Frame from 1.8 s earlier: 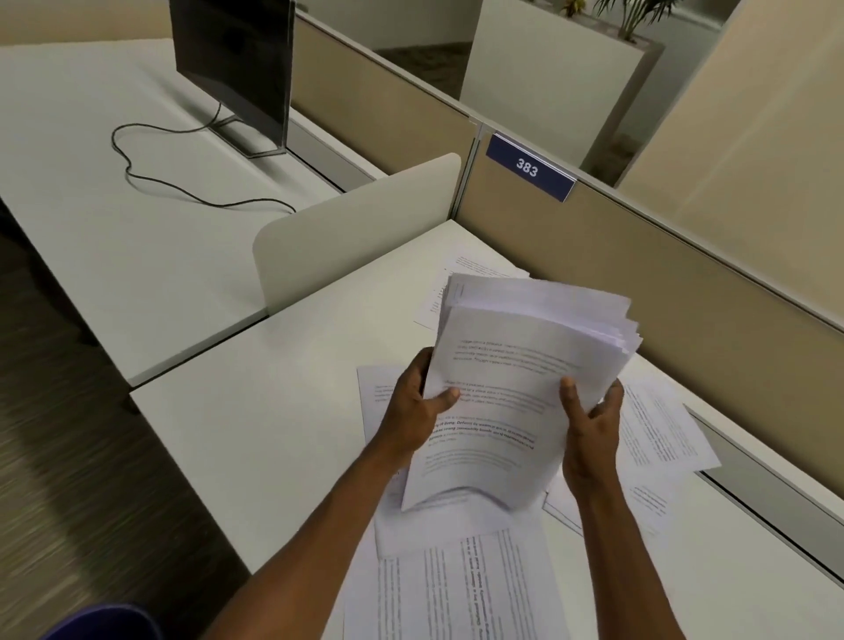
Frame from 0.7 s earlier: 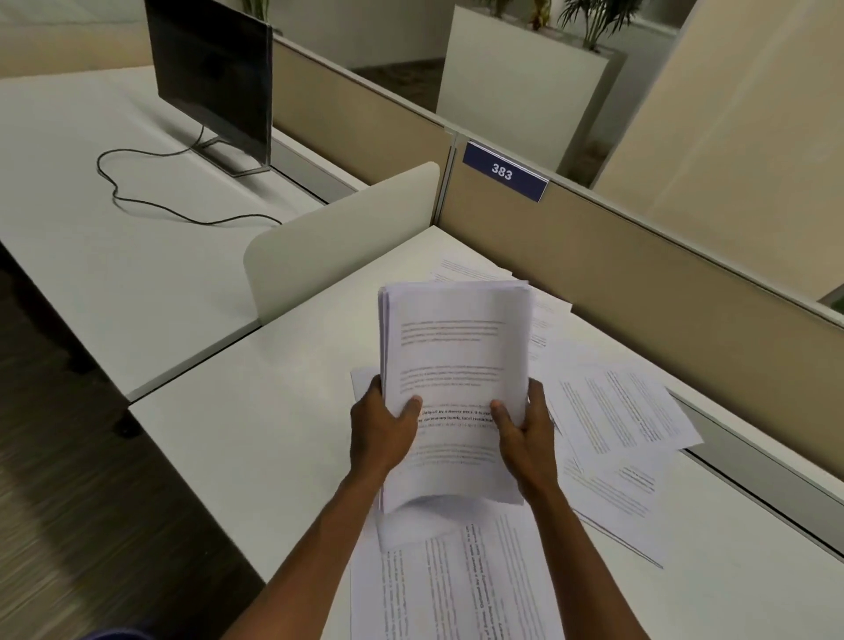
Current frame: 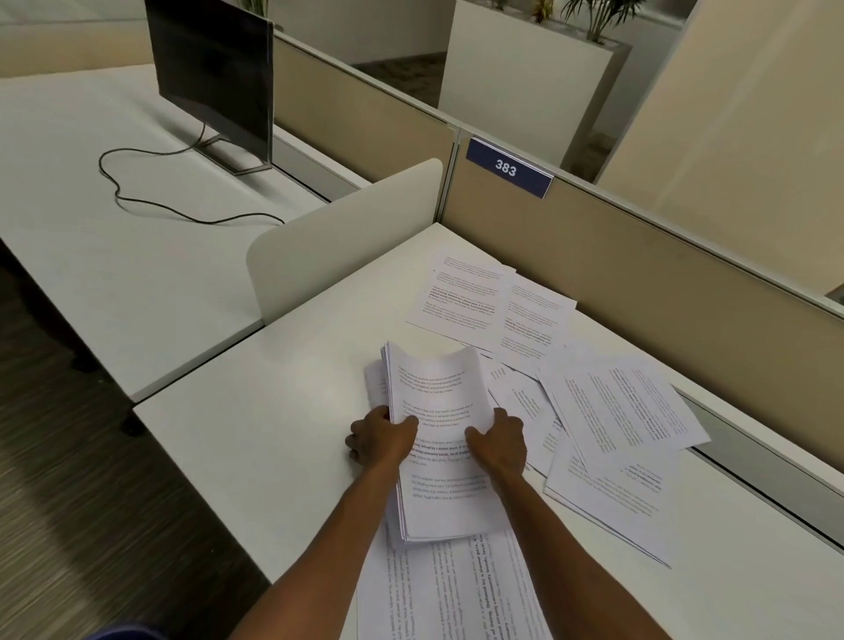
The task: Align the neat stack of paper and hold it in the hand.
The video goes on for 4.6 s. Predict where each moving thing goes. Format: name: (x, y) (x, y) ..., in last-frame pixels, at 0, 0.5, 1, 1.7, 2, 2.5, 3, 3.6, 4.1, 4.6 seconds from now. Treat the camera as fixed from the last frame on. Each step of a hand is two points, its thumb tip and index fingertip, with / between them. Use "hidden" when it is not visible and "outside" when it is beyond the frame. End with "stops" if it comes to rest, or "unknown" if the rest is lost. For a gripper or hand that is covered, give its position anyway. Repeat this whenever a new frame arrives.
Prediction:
stack of printed white paper: (443, 442) (460, 419) (595, 384) (439, 553) (436, 563) (470, 543) (487, 468) (488, 463) (487, 468) (481, 463)
left hand: (413, 418)/(398, 418) (431, 401)/(424, 394) (529, 377)/(528, 323) (445, 482)/(457, 449) (459, 521)/(459, 465) (454, 482)/(463, 456) (449, 451)/(453, 405) (469, 362)/(473, 353) (482, 360)/(479, 356) (457, 425)/(451, 390)
right hand: (466, 429)/(491, 416) (480, 416)/(501, 403) (582, 426)/(640, 425) (450, 611)/(470, 609) (454, 605)/(485, 615) (511, 583)/(552, 585) (524, 503)/(555, 488) (627, 499)/(583, 499) (592, 495)/(586, 481) (497, 479)/(537, 476)

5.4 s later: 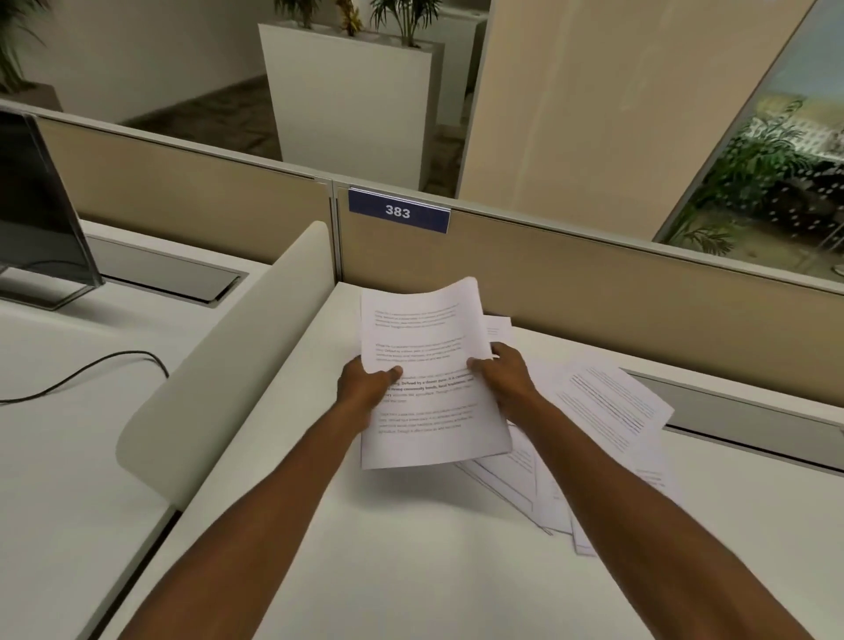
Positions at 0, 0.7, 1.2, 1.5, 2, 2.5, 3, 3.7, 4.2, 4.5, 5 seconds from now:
stack of printed white paper: (426, 377) (407, 368) (414, 338) (450, 332) (459, 369) (461, 366) (507, 343) (539, 499) (593, 460) (616, 414) (599, 420)
left hand: (401, 372)/(389, 362) (387, 350)/(377, 348) (397, 326)/(387, 314) (425, 319)/(402, 288) (438, 349)/(426, 344) (438, 351)/(428, 330) (472, 351)/(468, 310) (497, 513)/(492, 461) (577, 426)/(558, 404) (607, 377)/(591, 368) (602, 404)/(582, 374)
right hand: (469, 363)/(473, 355) (426, 355)/(444, 348) (429, 351)/(447, 333) (476, 336)/(500, 327) (478, 352)/(497, 351) (476, 357)/(492, 353) (543, 337)/(547, 333) (553, 543)/(584, 522) (623, 475)/(646, 465) (656, 425)/(655, 426) (625, 426)/(651, 436)

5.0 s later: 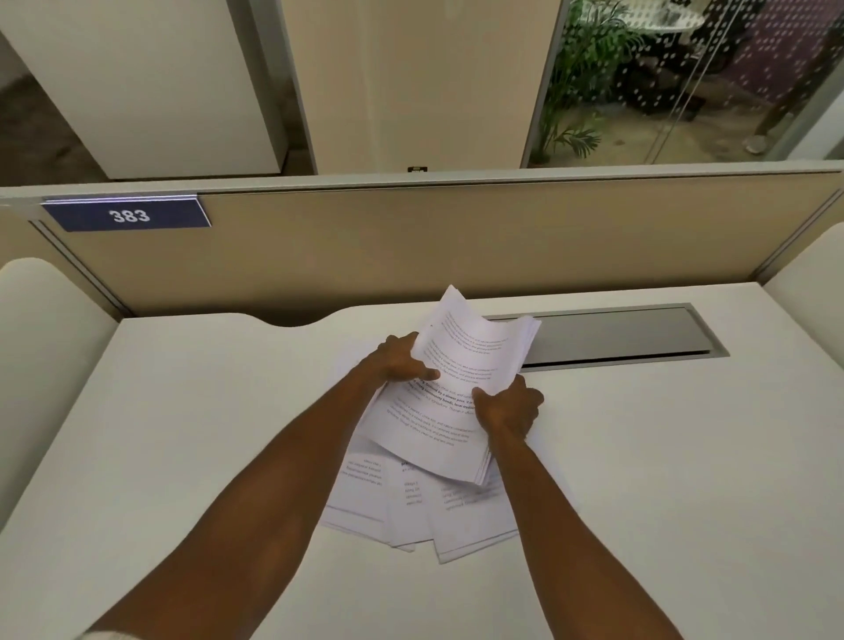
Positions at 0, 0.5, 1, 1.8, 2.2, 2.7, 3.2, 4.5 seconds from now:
stack of printed white paper: (448, 389) (447, 379) (441, 345) (493, 450) (505, 454) (477, 458) (472, 457) (456, 452)
left hand: (443, 374)/(424, 342) (427, 370)/(418, 336) (407, 356)/(383, 322) (453, 455)/(416, 433) (478, 441)/(445, 409) (432, 445)/(407, 436) (437, 436)/(407, 416) (421, 442)/(412, 418)
right hand: (474, 388)/(505, 386) (477, 380)/(498, 367) (478, 336)/(501, 297) (506, 424)/(524, 404) (499, 424)/(526, 403) (488, 426)/(522, 402) (493, 435)/(519, 405) (487, 408)/(488, 395)

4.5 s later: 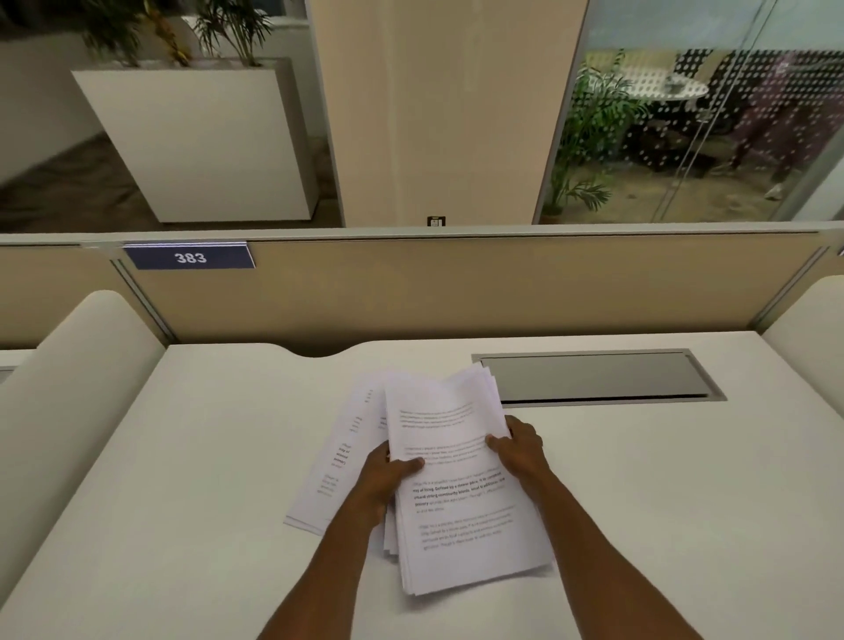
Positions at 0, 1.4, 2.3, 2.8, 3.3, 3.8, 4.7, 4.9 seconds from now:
stack of printed white paper: (459, 478) (462, 572) (455, 577) (457, 551) (446, 548) (427, 475) (408, 456) (406, 457)
left hand: (426, 465)/(419, 443) (393, 516)/(369, 469) (392, 456)/(375, 475) (419, 544)/(402, 519) (399, 563)/(390, 547) (400, 441)/(386, 430) (395, 431)/(356, 415) (392, 436)/(359, 417)
right hand: (489, 438)/(491, 426) (555, 481)/(539, 492) (554, 487)/(566, 495) (495, 533)/(527, 505) (477, 574)/(495, 553) (463, 454)/(477, 450) (435, 437)/(464, 432) (432, 438)/(458, 427)

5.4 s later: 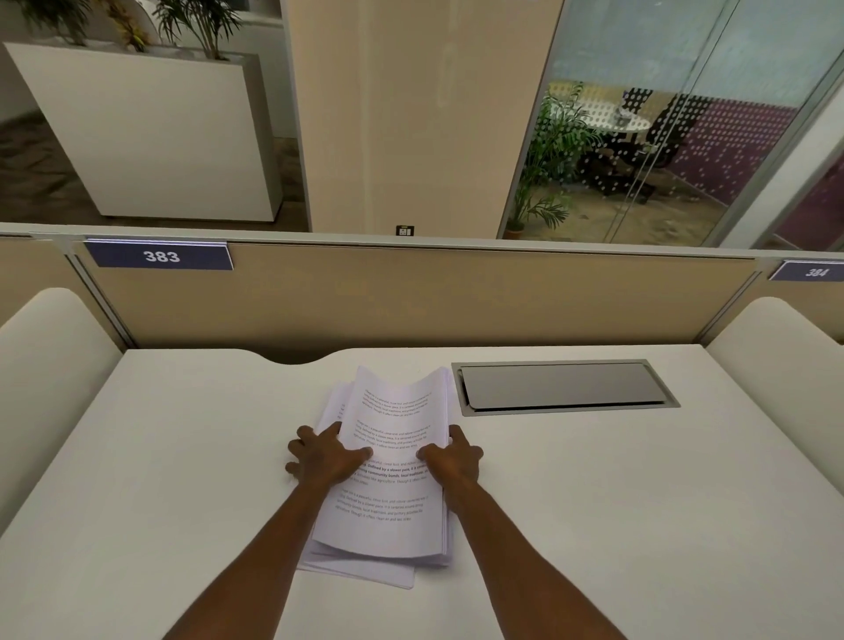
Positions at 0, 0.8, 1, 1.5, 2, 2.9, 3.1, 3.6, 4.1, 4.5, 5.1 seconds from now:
stack of printed white paper: (392, 467) (383, 473) (380, 472) (385, 472) (393, 481) (348, 507) (376, 505) (403, 451) (437, 471) (444, 501) (442, 518)
left hand: (373, 446)/(339, 429) (367, 450)/(336, 437) (370, 450)/(339, 437) (368, 462)/(354, 445) (371, 474)/(360, 456) (340, 481)/(339, 454) (349, 489)/(346, 456) (361, 473)/(347, 429) (398, 459)/(378, 420) (399, 467)/(365, 432) (375, 420)/(371, 429)
right hand: (420, 453)/(442, 432) (419, 459)/(438, 454) (408, 455)/(436, 438) (410, 463)/(418, 443) (420, 475)/(428, 449) (369, 514)/(376, 465) (419, 492)/(429, 460) (464, 446)/(474, 417) (492, 443)/(503, 419) (544, 461)/(519, 433) (524, 432)/(511, 453)

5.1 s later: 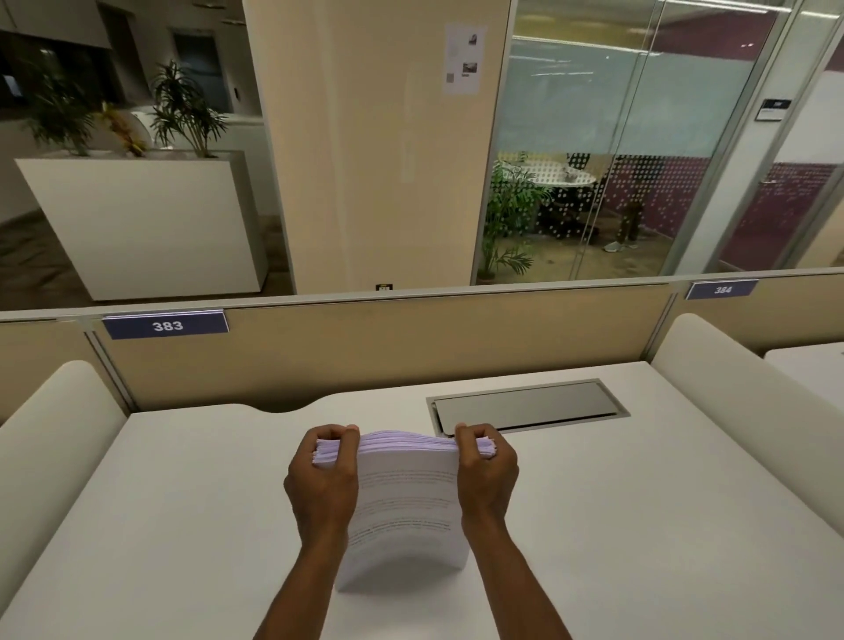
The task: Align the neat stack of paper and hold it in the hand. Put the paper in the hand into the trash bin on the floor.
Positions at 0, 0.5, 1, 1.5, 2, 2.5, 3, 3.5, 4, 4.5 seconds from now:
stack of printed white paper: (405, 501) (406, 502) (411, 513) (417, 525) (421, 527) (423, 633) outside hidden hidden outside
left hand: (346, 426)/(345, 437) (370, 483)/(355, 467) (374, 521)/(361, 503) (381, 551)/(363, 527) (386, 540)/(371, 517) outside/(364, 638) outside unknown
right hand: (465, 427)/(458, 447) (459, 447)/(458, 449) (440, 492)/(454, 485) (436, 546)/(458, 524) (460, 555)/(467, 518) (479, 611)/(467, 596) outside outside unknown

